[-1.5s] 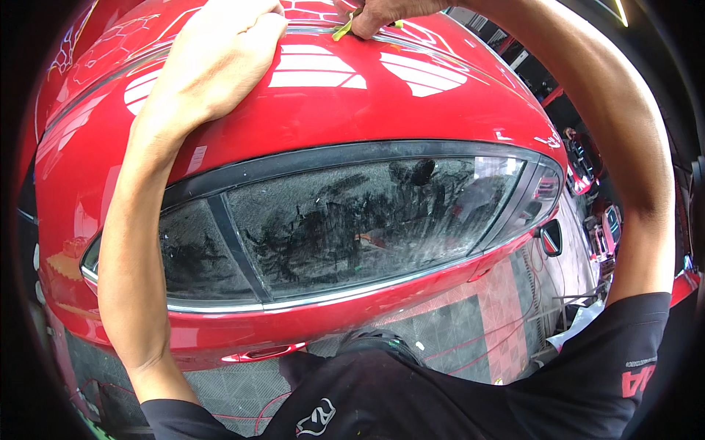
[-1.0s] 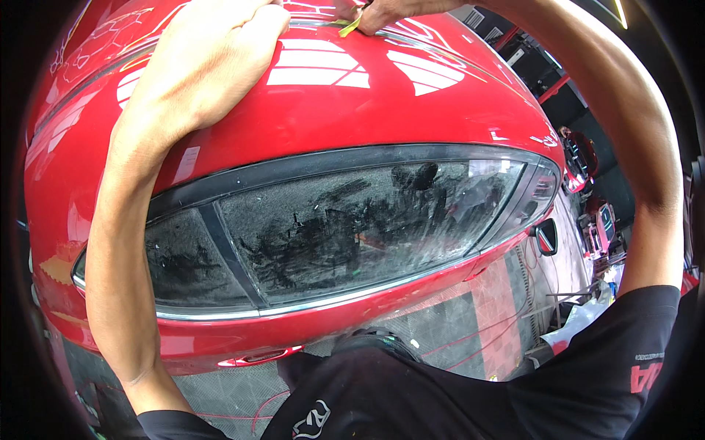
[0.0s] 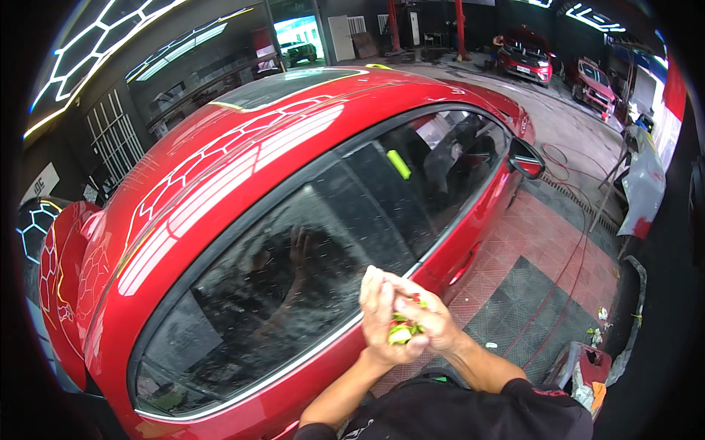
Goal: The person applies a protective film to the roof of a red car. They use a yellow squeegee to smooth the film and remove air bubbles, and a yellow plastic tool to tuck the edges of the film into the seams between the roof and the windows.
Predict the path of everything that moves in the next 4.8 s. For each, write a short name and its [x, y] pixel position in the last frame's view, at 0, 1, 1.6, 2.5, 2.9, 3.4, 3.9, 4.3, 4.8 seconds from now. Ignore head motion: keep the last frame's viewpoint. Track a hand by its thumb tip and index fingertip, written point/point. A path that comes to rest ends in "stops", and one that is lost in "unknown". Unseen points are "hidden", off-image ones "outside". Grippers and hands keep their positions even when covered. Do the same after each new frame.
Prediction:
crumpled yellow tape and red film scraps: [405, 322] [553, 281] [594, 253] [647, 302] [622, 301] stops
left hand: [432, 337]/[389, 281] [566, 253]/[570, 263] [598, 214]/[610, 246] [597, 238]/[592, 235] [591, 211]/[589, 219] [588, 207]/[569, 195] [566, 226]/[556, 220] [499, 167]/[492, 154] [378, 88]/[370, 89]
right hand: [397, 303]/[382, 268] [581, 276]/[583, 272] [605, 230]/[607, 231] [662, 286]/[662, 288] [603, 254]/[604, 256] [568, 205]/[552, 209] [530, 191]/[537, 204] [524, 235]/[524, 237] [518, 255]/[519, 258]

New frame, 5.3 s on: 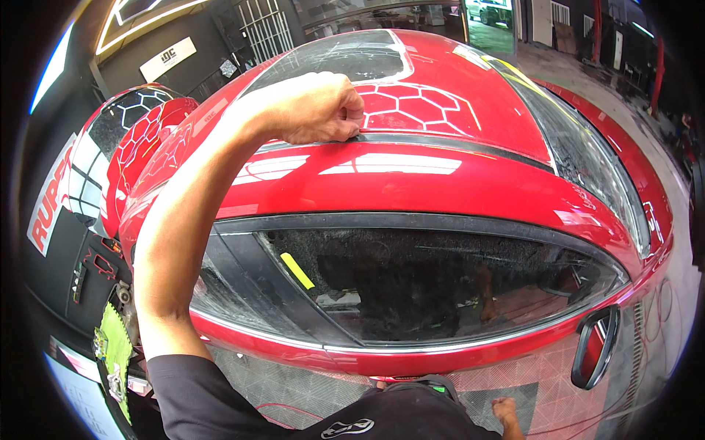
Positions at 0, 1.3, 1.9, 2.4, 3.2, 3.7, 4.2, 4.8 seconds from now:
left hand: [349, 129]/[340, 127] [346, 134]/[344, 129] [350, 127]/[339, 128] [307, 126]/[305, 124] outside unknown
right hand: [493, 403]/[493, 405] [517, 324]/[511, 312] [500, 330]/[493, 320] [503, 339]/[494, 328] outside unknown

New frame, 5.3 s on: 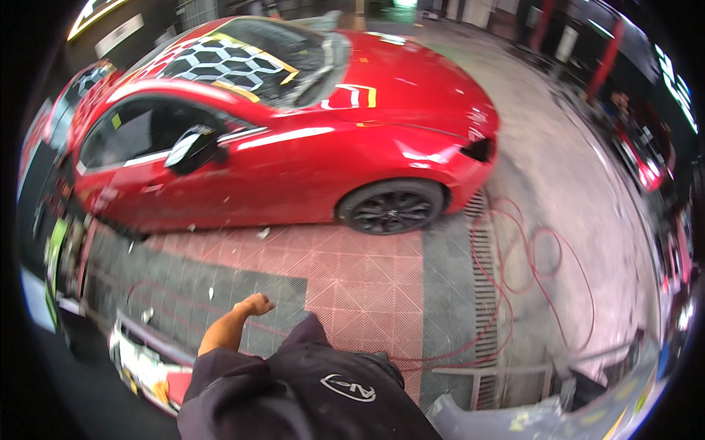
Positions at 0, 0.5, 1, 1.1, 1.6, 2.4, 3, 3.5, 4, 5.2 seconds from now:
yellow long-handled plastic squeegee: hidden hidden [176, 253] [159, 257] [136, 178] [134, 64] stops
left hand: [273, 308]/[267, 307] [279, 311]/[276, 303] [174, 263]/[159, 244] [158, 269]/[151, 256] [124, 196]/[123, 186] [116, 89]/[117, 86] [121, 86]/[122, 86] stops
right hand: [614, 406]/[615, 410] [612, 321]/[616, 321] [194, 249]/[186, 244] [169, 251]/[161, 245] [124, 185]/[117, 181] [125, 74]/[131, 72] stops

